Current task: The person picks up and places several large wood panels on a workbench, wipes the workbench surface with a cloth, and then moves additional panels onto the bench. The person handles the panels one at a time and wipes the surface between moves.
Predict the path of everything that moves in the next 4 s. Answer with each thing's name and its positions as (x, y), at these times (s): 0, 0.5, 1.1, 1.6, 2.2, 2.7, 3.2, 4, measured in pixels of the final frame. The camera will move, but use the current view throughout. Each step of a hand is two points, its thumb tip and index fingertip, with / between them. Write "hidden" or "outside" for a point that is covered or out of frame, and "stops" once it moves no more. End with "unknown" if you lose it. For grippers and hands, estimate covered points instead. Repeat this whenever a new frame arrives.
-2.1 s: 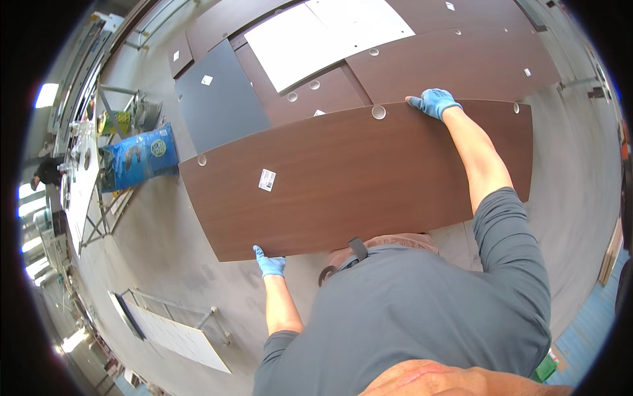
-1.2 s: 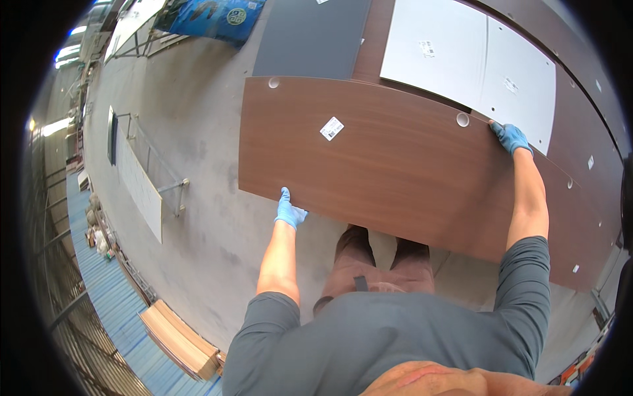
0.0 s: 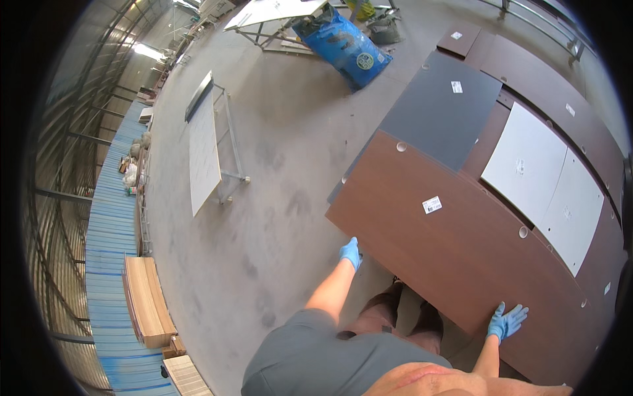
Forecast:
long brown wood panel with hinge holes: (490, 272) (489, 278) (491, 273) (491, 272) (497, 270) (497, 268) (504, 280) (498, 281)
left hand: (354, 237)/(356, 243) (359, 234)/(361, 235) (359, 225)/(359, 226) (361, 225)/(362, 229) (363, 223)/(363, 227) (364, 223)/(363, 231) (394, 198)/(391, 178) (343, 149)/(332, 162)
right hand: (504, 304)/(522, 306) (507, 295)/(525, 306) (508, 288)/(525, 303) (509, 288)/(526, 303) (514, 288)/(529, 304) (516, 288)/(531, 304) (516, 290)/(531, 305) (512, 292)/(528, 307)

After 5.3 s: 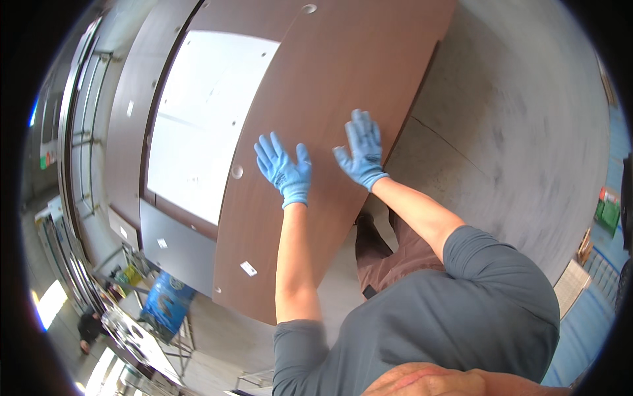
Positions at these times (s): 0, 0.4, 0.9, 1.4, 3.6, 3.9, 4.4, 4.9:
long brown wood panel with hinge holes: (312, 178) (314, 158) (320, 152) (316, 154) (299, 180) (299, 191) (296, 199) (301, 230)
left hand: (302, 146)/(272, 134) (366, 118)/(331, 93) (367, 122)/(332, 97) (371, 125)/(336, 100) (293, 292)/(296, 282) (296, 297)/(300, 292) (299, 297)/(302, 293) (299, 301)/(304, 296)
right hand: (338, 147)/(352, 121) (408, 82)/(426, 87) (410, 84)/(419, 90) (412, 88)/(409, 91) (342, 252)/(315, 243) (336, 271)/(306, 269) (318, 290)/(291, 292) (314, 287)/(290, 293)

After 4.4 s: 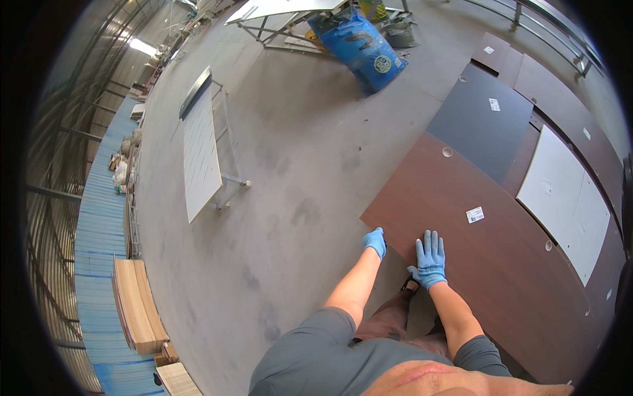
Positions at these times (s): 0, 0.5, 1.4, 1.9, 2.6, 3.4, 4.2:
long brown wood panel with hinge holes: (514, 282) (519, 298) (525, 293) (524, 295) (522, 297) (519, 301) (521, 303)
left hand: (378, 226)/(380, 230) (382, 230)/(385, 237) (385, 231)/(387, 242) (384, 231)/(382, 240) (385, 197)/(378, 196) (397, 174)/(396, 169) (408, 174)/(409, 168)
right hand: (412, 270)/(420, 241) (415, 266)/(420, 239) (417, 268)/(422, 240) (418, 269)/(424, 243) (416, 272)/(423, 246) (421, 194)/(445, 182) (421, 197)/(444, 182)

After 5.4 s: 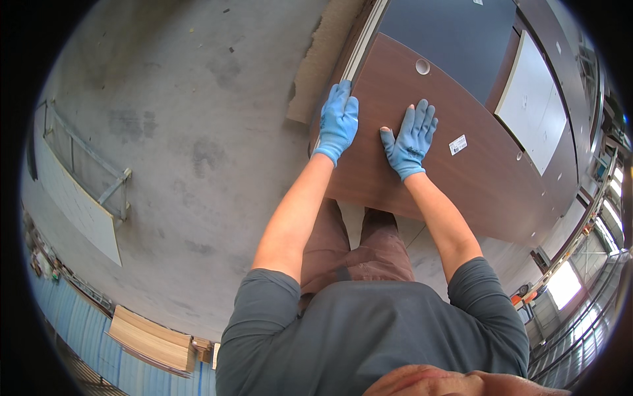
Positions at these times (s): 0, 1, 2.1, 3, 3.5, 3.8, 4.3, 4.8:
left hand: (354, 98)/(349, 83) (368, 74)/(365, 48) (388, 192)/(395, 165) (353, 203)/(378, 174) (357, 201)/(374, 170) (375, 200)/(367, 170) (385, 183)/(372, 178) (338, 166)/(345, 158)
right hand: (381, 129)/(412, 105) (372, 127)/(402, 104) (449, 243)/(451, 241) (416, 253)/(413, 250) (429, 244)/(425, 239) (444, 249)/(438, 246) (464, 238)/(460, 234) (458, 236)/(459, 231)

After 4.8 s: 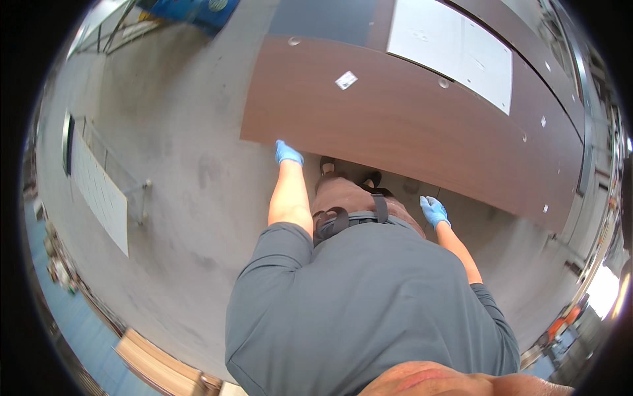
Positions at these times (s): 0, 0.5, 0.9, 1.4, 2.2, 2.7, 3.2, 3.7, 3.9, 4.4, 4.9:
left hand: (277, 137)/(288, 136) (283, 140)/(290, 145) (279, 140)/(286, 145) (256, 160)/(266, 171) (214, 148)/(217, 158) (194, 168)/(196, 175) (166, 139)/(169, 144) (158, 101)/(163, 105) (152, 95)/(155, 100) (158, 42)/(159, 47) outside
right hand: (420, 197)/(427, 197) (370, 164)/(379, 160) (382, 178)/(390, 176) (370, 170)/(375, 173) (286, 191)/(295, 193) (262, 238)/(270, 240) (217, 160)/(232, 163) (215, 111)/(228, 116) (214, 71)/(227, 78) outside/(200, 3) outside/(245, 0)

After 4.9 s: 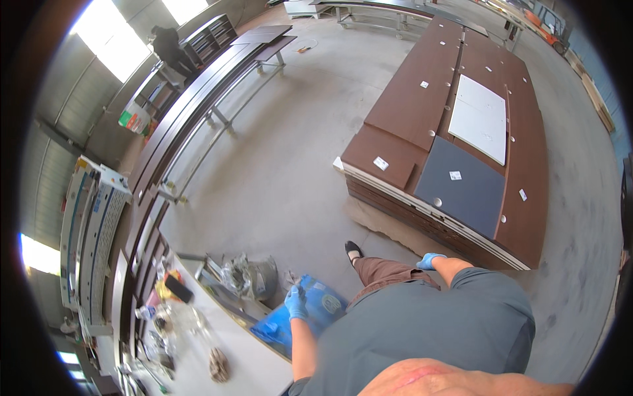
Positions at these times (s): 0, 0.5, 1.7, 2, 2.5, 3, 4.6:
left hand: (296, 287)/(302, 288) (275, 263)/(279, 267) (248, 123)/(247, 124) (255, 102)/(256, 104) (297, 49)/(297, 51) (309, 44)/(310, 45) (372, 17)/(372, 19)
right hand: (415, 264)/(422, 261) (324, 173)/(330, 175) (313, 84)/(320, 91) (317, 78)/(323, 84) (338, 69)/(342, 77) (366, 36)/(369, 42) (407, 9)/(410, 13)

